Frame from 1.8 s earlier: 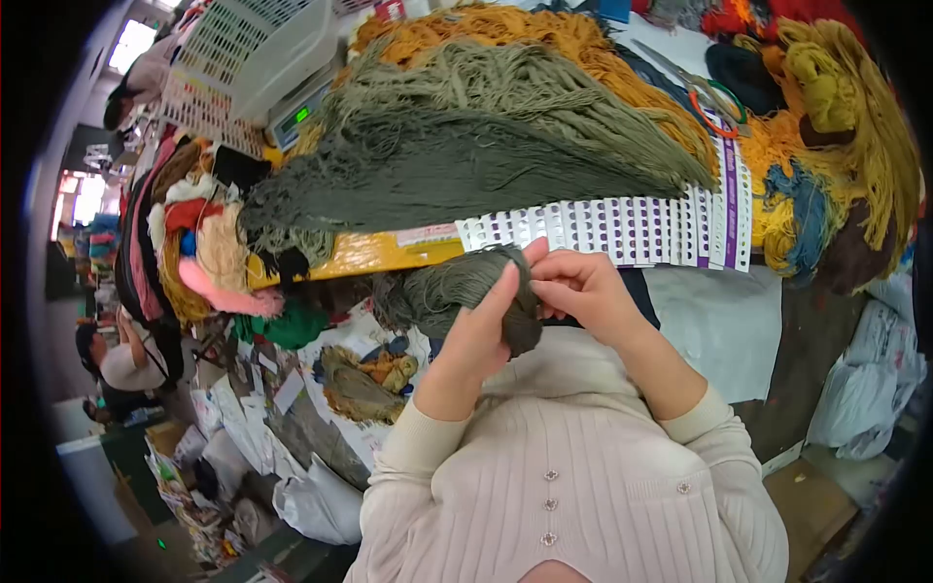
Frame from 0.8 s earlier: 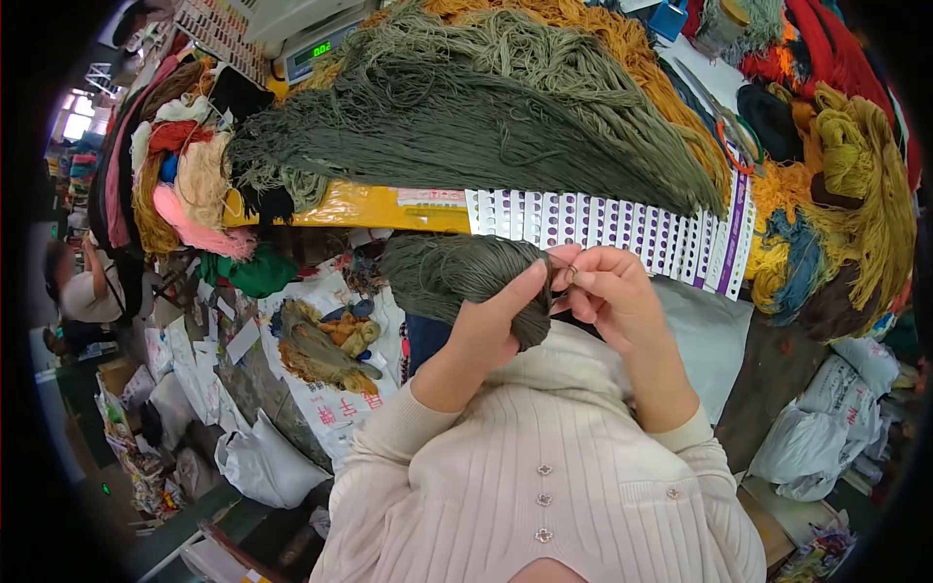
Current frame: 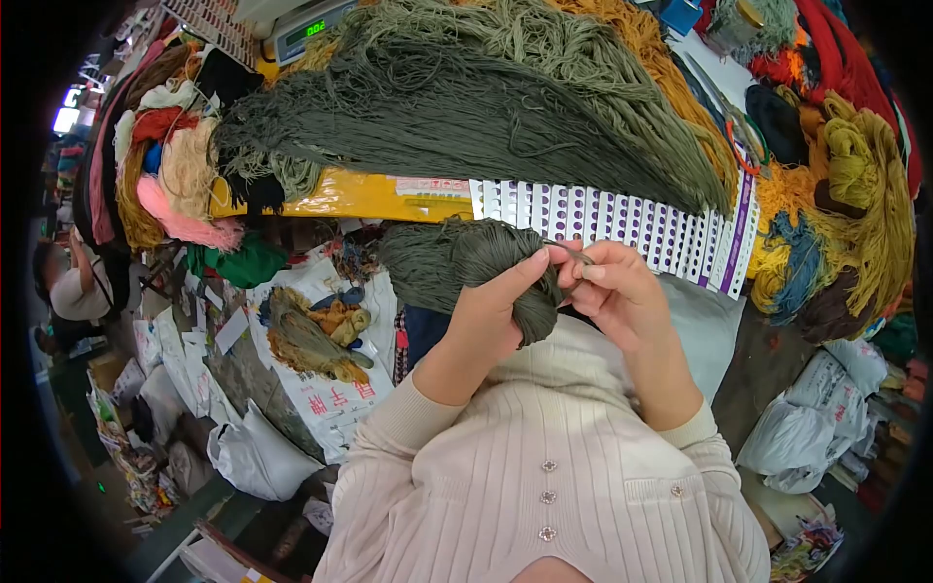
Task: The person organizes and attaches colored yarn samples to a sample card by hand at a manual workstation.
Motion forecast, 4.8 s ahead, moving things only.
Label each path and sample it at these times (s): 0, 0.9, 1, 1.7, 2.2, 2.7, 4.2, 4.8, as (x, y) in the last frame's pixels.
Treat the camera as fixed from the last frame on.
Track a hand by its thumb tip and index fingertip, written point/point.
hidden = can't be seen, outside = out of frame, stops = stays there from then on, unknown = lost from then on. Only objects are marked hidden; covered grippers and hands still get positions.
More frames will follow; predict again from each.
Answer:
dark green yarn bundle: (474, 267) (490, 271) (489, 270) (499, 277) (497, 275) (501, 277) (512, 279) (456, 247)
small bunch of dark green strands: (571, 254) (574, 261) (576, 263) (580, 259) (586, 259) (580, 265) (573, 268) (597, 275)
left hand: (533, 253)/(565, 249) (555, 263)/(572, 254) (554, 262)/(572, 254) (548, 259)/(577, 242) (530, 252)/(579, 252) (554, 270)/(579, 258) (559, 276)/(570, 268) (404, 191)/(409, 205)
right hand: (592, 270)/(577, 267) (591, 278)/(576, 274) (584, 282)/(569, 276) (582, 269)/(574, 274) (611, 271)/(599, 267) (592, 284)/(578, 274) (601, 294)/(591, 283) (732, 301)/(727, 299)

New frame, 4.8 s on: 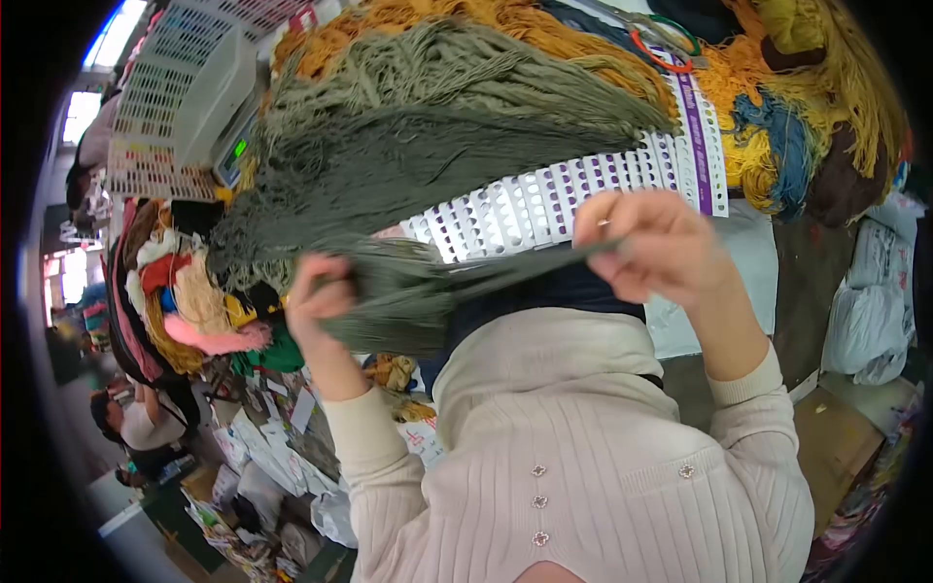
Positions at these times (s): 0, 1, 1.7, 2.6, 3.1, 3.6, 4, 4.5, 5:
dark green yarn bundle: (382, 296) (602, 150) (608, 139) (507, 155) (255, 331) (367, 310) (385, 321) (382, 322) (390, 321)
small bunch of dark green strands: (525, 265) (743, 149) (731, 161) (562, 137) (475, 159) hidden hidden hidden hidden
white and purple punched sample card: (697, 146) (681, 153) (675, 158) (700, 140) stops
left hand: (321, 271)/(327, 281) (665, 158)/(662, 163) (645, 136)/(641, 141) (459, 82)/(452, 99) (85, 345)/(87, 323) (383, 271)/(429, 254) (404, 299)/(441, 273) (421, 303)/(440, 285) (426, 302)/(446, 285)
right hand: (635, 250)/(625, 251) (686, 151)/(690, 143) (681, 168)/(680, 147) (663, 163)/(671, 142) (658, 159)/(666, 139) (549, 238)/(550, 227) (459, 290)/(447, 291) (459, 306)/(452, 308) (466, 298)/(456, 300)

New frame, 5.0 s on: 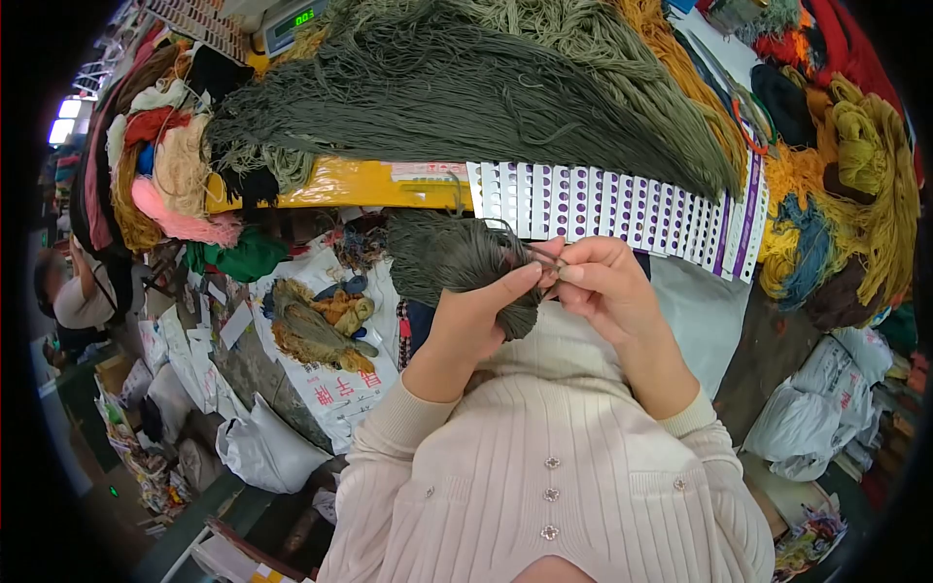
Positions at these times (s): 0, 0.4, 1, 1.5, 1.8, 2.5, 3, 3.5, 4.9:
dark green yarn bundle: (464, 265) (465, 268) (463, 264) (464, 266) (466, 265) (472, 262) (469, 267) (470, 268) (475, 236)
small bunch of dark green strands: (545, 258) (549, 253) (554, 246) (550, 252) (550, 256) (555, 255) (567, 246) (566, 251) (610, 270)
left hand: (521, 260)/(545, 249) (511, 253)/(547, 237) (509, 253)/(538, 241) (526, 258)/(538, 243) (522, 260)/(543, 243) (524, 254)/(543, 244) (506, 252)/(546, 237) (522, 259)/(550, 244) (449, 190)/(450, 212)
right hand: (572, 271)/(560, 269) (564, 263)/(545, 260) (571, 261)/(556, 260) (555, 277)/(544, 273) (548, 279)/(541, 277) (556, 277)/(549, 273) (568, 259)/(552, 255) (560, 269)/(547, 267) (702, 295)/(700, 299)

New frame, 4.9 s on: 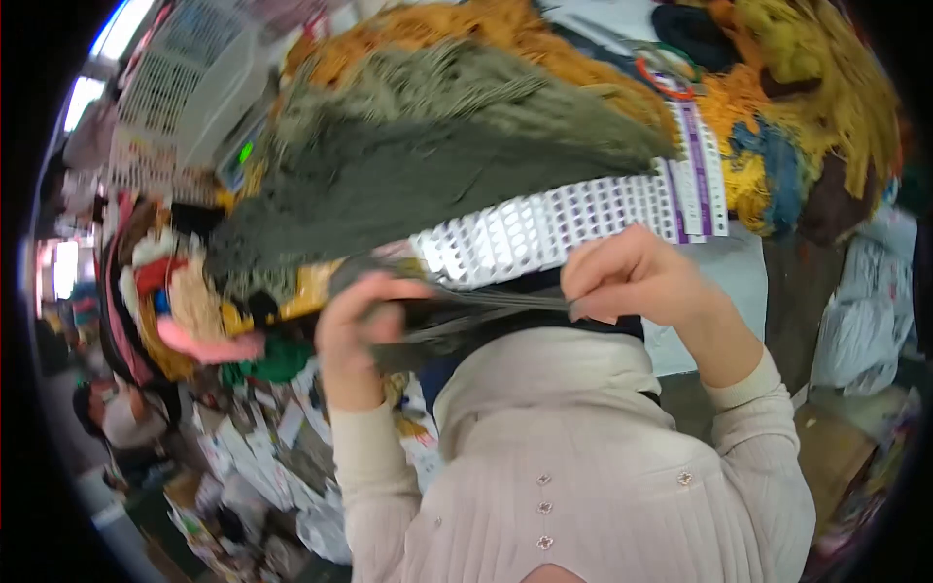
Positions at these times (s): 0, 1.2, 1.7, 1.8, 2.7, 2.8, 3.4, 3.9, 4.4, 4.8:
dark green yarn bundle: (401, 309) (626, 172) (627, 164) (626, 155) (576, 183) (539, 186) (521, 215) (263, 280) (246, 415) (373, 353)
small bunch of dark green strands: (503, 303) (766, 165) (763, 168) (765, 167) (638, 157) (611, 146) (574, 158) hidden hidden hidden
left hand: (369, 281)/(374, 299) (684, 183)/(682, 190) (679, 173)/(679, 176) (674, 164)/(673, 166) (565, 113)/(563, 132) (503, 95)/(501, 115) (449, 116)/(446, 157) (107, 259)/(112, 247) (269, 340)/(283, 331) (421, 283)/(451, 260)
right hand: (595, 295)/(594, 300) (703, 170)/(708, 166) (698, 194)/(695, 172) (699, 194)/(698, 172) (677, 186)/(685, 166) (673, 185)/(681, 166) (669, 181)/(678, 165) (664, 181)/(673, 160) (662, 178)/(667, 165) (444, 286)/(440, 292)

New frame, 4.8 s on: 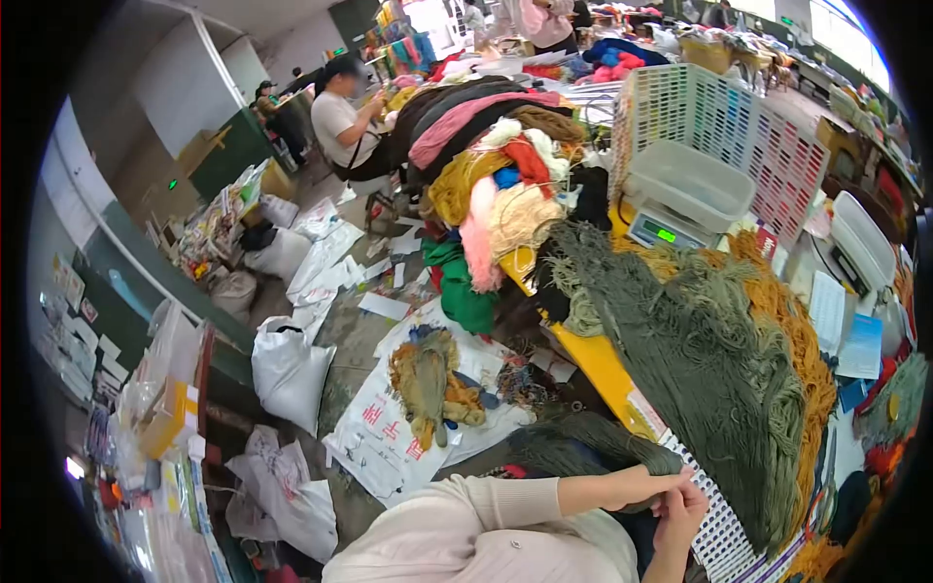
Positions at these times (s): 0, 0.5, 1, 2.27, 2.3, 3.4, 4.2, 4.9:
dark green yarn bundle: (598, 449) (621, 450) (644, 473) (643, 482) stops
small bunch of dark green strands: hidden hidden (680, 482) (679, 496) stops
left hand: (681, 473)/(687, 478) (672, 479)/(677, 487) (666, 467)/(682, 486) (660, 484)/(675, 496) (661, 483)/(675, 496) (659, 474)/(677, 490) (664, 495)/(673, 496) (652, 483)/(671, 494)
right hand: (679, 486)/(673, 485) (680, 493)/(669, 493) (688, 502)/(676, 500) (677, 510)/(675, 509) (678, 510)/(675, 509) (665, 508)/(663, 497) (667, 514)/(665, 504) (677, 511)/(672, 502)

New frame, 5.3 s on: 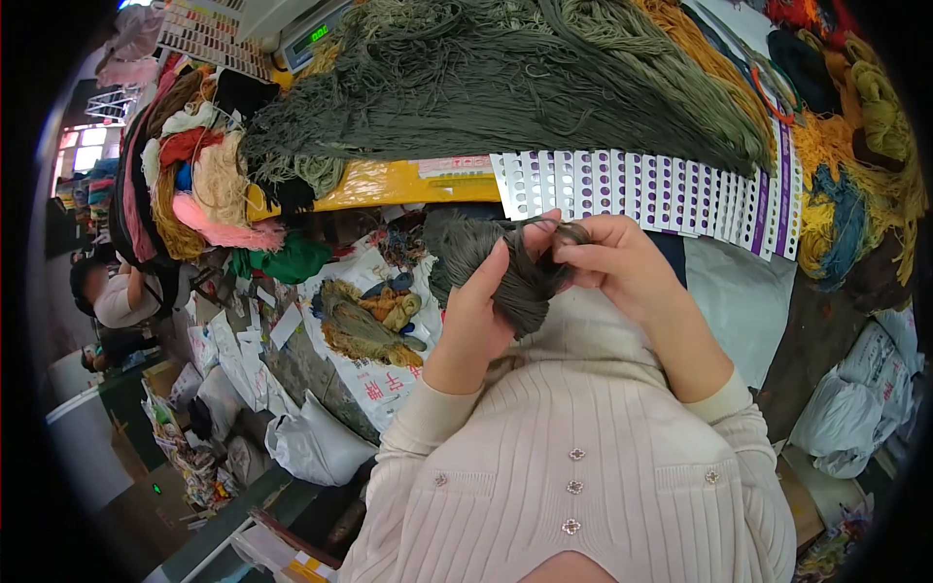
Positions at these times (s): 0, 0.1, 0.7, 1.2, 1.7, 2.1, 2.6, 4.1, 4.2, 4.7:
dark green yarn bundle: (484, 265) (484, 265) (491, 264) (496, 264) (432, 237) (335, 249) (731, 145) (753, 170) (736, 157) (733, 161)
small bunch of dark green strands: (566, 230) (566, 229) (569, 238) (568, 237) (678, 227) (879, 219) (847, 187) (829, 194) (815, 197) (762, 167)
left hand: (498, 243)/(544, 227) (497, 243)/(546, 227) (503, 243)/(554, 230) (525, 258)/(542, 254) (338, 187)/(329, 196) (231, 221)/(236, 205) (784, 187)/(777, 186) (782, 200)/(775, 198) (760, 179)/(749, 185) (747, 136)/(740, 130)
right hand: (573, 253)/(556, 249) (581, 253)/(560, 248) (559, 266)/(546, 260) (583, 258)/(573, 255) (793, 222)/(795, 220) unknown

